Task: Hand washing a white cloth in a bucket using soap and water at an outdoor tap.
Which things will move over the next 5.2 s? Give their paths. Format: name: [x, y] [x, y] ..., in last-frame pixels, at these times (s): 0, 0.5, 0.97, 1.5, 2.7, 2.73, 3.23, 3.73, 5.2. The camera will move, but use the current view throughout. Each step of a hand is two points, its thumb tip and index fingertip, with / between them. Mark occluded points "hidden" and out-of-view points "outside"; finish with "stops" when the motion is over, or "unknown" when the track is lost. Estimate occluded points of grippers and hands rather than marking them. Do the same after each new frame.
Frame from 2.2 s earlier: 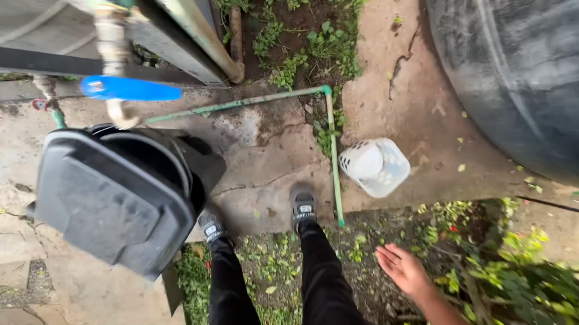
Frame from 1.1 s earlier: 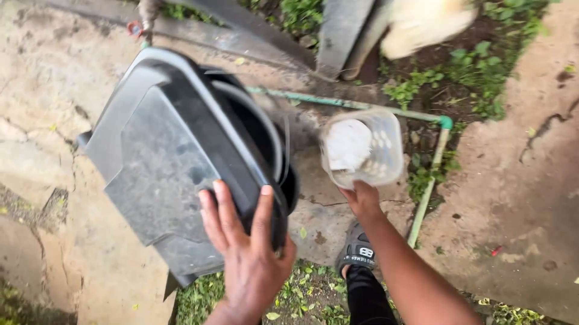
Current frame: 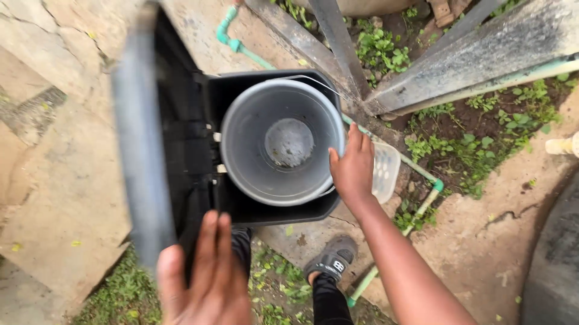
black pedal bin with lid: [213, 149] [204, 133] [188, 151] [252, 167] [330, 167] [330, 167] [330, 167] [330, 167] hidden
gray plastic bucket: [282, 143] [279, 133] [321, 121] [466, 148] [553, 198] [556, 195] [563, 176] [550, 195] [499, 149]
left hand: [230, 273]/[217, 244] [188, 234]/[199, 191] [170, 222]/[73, 168] [201, 201]/[234, 135] [382, 161]/[305, 139] [382, 160]/[305, 139] [379, 160]/[336, 132] [373, 213]/[360, 174] unknown
right hand: [333, 149]/[356, 122] [334, 129]/[348, 120] [402, 146]/[410, 137] [516, 194]/[524, 180] [532, 224]/[546, 214] [531, 223]/[544, 213] [524, 224]/[534, 213] [527, 257]/[536, 254] [464, 163]/[461, 163]

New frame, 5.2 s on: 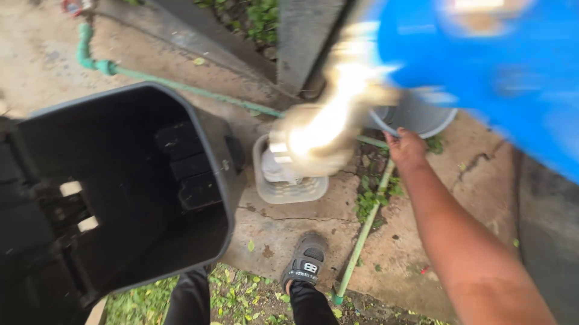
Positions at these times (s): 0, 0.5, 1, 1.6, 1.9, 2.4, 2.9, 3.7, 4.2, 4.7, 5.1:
black pedal bin with lid: hidden hidden [26, 200] [37, 189] outside outside [33, 133] [68, 138] [15, 139] stops
gray plastic bucket: [416, 113] [381, 82] [381, 82] [381, 82] [381, 82] [381, 82] [381, 82] [381, 82] [381, 82] [386, 111] [328, 158]
white perforated plastic basket: [289, 179] [289, 179] [289, 179] [289, 179] [289, 179] [289, 179] [289, 179] [289, 179] [289, 179] [276, 160] [206, 183]
right hand: [403, 128]/[401, 128] [410, 113]/[408, 117] [233, 222]/[253, 196] [176, 252]/[188, 207] [99, 230]/[119, 177] [40, 210]/[64, 158] [99, 215]/[122, 184] [308, 200]/[313, 194] [406, 98]/[399, 102] [382, 164]/[381, 160] [335, 198]/[339, 190]

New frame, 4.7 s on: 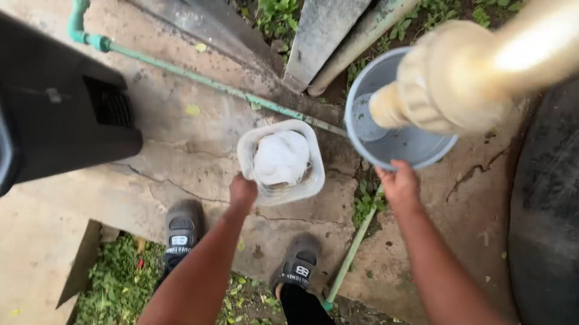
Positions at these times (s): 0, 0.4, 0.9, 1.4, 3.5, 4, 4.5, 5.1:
gray plastic bucket: [398, 122] [336, 164] [301, 157] [349, 184] hidden hidden [358, 206] [283, 178]
white perforated plastic basket: [281, 162] [210, 177] [115, 162] [211, 164] [271, 168] [271, 168] [271, 168] hidden
white cloth: [281, 158] [281, 158] [281, 158] [281, 158] [295, 163] [269, 155] [212, 165] [198, 222]
left hand: [252, 197]/[250, 191] [197, 211]/[195, 204] [137, 204]/[140, 191] [206, 190]/[206, 185] [266, 168]/[249, 148] [253, 146]/[254, 136] [195, 180]/[183, 160] [169, 221]/[199, 209]
right hand: [389, 176]/[388, 172] [340, 207]/[343, 199] [307, 202]/[310, 193] [343, 231]/[344, 225] unknown

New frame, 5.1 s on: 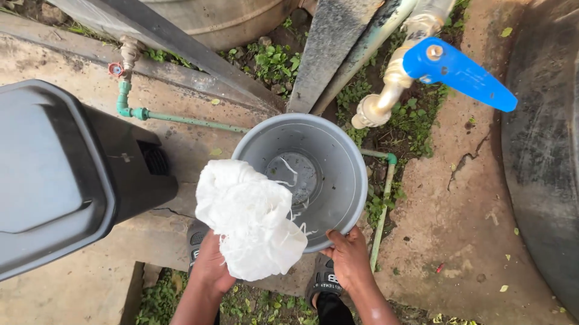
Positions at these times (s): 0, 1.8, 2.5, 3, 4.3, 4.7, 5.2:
gray plastic bucket: [303, 179] hidden [294, 174] [290, 171] [259, 172] stops
white perforated plastic basket: hidden [359, 203] [377, 193] stops
white cloth: [248, 218] hidden [283, 212] [280, 210] [271, 245] [271, 242] [263, 243]
yellow soap bar: hidden hidden hidden hidden [270, 174] [284, 177] [290, 173]
right hand: [329, 230]/[329, 225] [370, 229]/[372, 227] [428, 220]/[452, 197] [324, 190]/[326, 177] [288, 221]/[278, 198] [280, 182]/[290, 169] [291, 173]/[295, 165]

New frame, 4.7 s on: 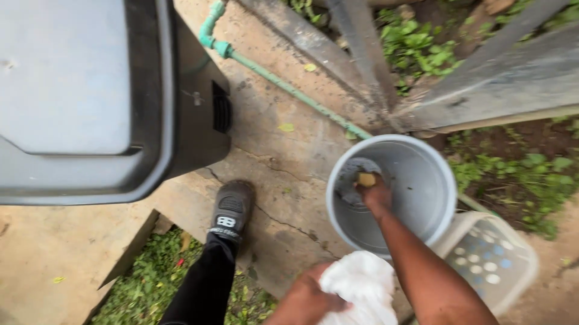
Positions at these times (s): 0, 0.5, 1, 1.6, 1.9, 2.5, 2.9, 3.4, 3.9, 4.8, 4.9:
white cloth: [360, 289] [348, 284] [359, 298] [399, 259] [498, 277] [561, 251] outside outside outside outside outside
yellow soap bar: [366, 180] [383, 183] [419, 217] [514, 263] [552, 304] outside outside outside outside outside outside
left hand: [348, 307]/[355, 273] [345, 292]/[349, 260] [361, 299]/[360, 264] [397, 260]/[383, 213] [524, 287]/[494, 228] outside/[561, 199] outside outside outside outside outside
right hand: [357, 183]/[374, 172] [383, 183]/[391, 175] [425, 215]/[414, 198] [463, 262]/[503, 227] [506, 313]/[577, 244] unknown

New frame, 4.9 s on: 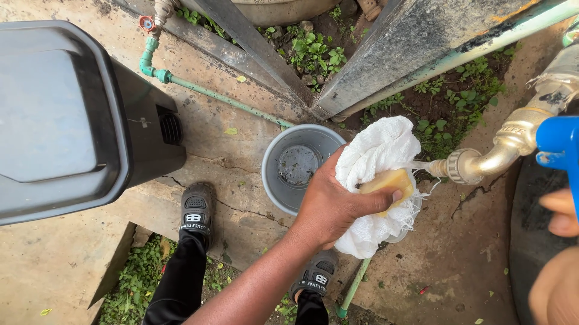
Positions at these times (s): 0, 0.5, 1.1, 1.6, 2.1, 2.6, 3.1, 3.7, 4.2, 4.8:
white cloth: [378, 176] [365, 140] [365, 148] [371, 184] [365, 130] [361, 167] [366, 188] [350, 169] [351, 154] [341, 169]
yellow soap bar: [388, 188] [375, 185] [402, 147] [412, 136] [380, 176] [408, 155] [427, 141] [388, 171] [390, 155] [363, 179]
left hand: [397, 197]/[381, 155] [355, 143]/[364, 133] [362, 161]/[365, 139] [374, 146]/[382, 144] [363, 140]/[374, 135] [360, 154]/[370, 146] [362, 142]/[367, 139] [352, 164]/[352, 150] [357, 177]/[355, 163] [346, 146]/[365, 153]
right hand: [551, 207]/[551, 177] [353, 178]/[383, 158] [384, 148]/[402, 137] [398, 136]/[407, 125] [373, 156]/[381, 145] [384, 154]/[387, 147] [399, 137]/[412, 127] [366, 163]/[375, 159] [367, 144]/[383, 143] [352, 166]/[364, 158]

